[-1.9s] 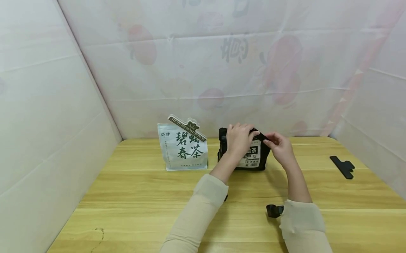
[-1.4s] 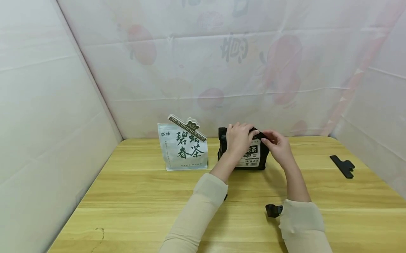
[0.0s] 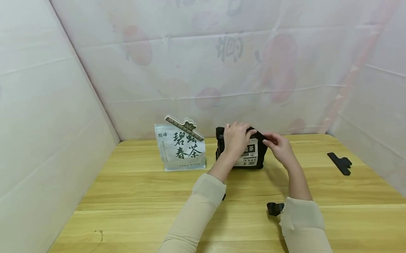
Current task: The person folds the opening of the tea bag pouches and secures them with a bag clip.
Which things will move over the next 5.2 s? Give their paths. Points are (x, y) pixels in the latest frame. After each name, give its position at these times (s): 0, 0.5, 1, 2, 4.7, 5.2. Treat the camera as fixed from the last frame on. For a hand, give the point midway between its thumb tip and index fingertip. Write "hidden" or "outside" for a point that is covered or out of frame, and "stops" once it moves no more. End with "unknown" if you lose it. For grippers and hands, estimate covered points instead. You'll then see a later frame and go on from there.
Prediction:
black bag clip: (340, 163) (340, 163) (340, 163) (340, 163) (338, 167) (330, 161)
right hand: (269, 139) (270, 140) (271, 140) (286, 137) (353, 163) unknown

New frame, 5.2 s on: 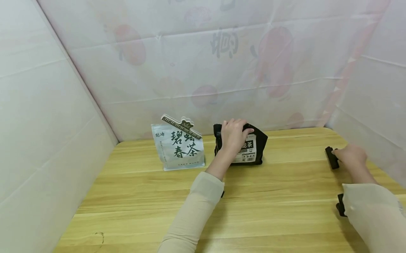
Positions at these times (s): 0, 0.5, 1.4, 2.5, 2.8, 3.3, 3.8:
black bag clip: (328, 155) (319, 149) (298, 140) (283, 129) (280, 128) (279, 125) (277, 123)

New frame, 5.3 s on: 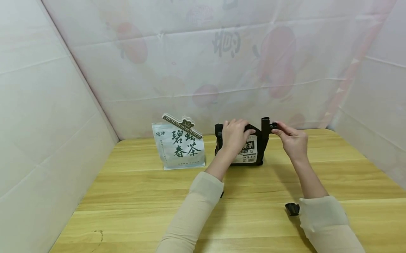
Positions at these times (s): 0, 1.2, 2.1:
black bag clip: (267, 129) (259, 131) (257, 131)
right hand: (281, 126) (272, 129) (269, 130)

